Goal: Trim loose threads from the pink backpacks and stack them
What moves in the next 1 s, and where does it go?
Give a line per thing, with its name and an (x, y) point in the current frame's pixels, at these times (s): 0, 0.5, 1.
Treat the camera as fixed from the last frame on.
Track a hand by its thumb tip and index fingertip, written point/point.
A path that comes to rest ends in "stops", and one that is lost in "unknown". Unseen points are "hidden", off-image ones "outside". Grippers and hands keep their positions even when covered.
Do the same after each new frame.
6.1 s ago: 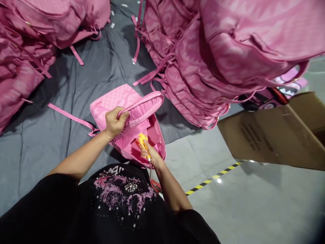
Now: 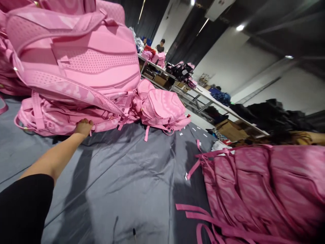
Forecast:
pink patterned backpack: (69, 117) (70, 156) outside
left hand: (90, 129)/(91, 124) (95, 180)/(93, 175) outside

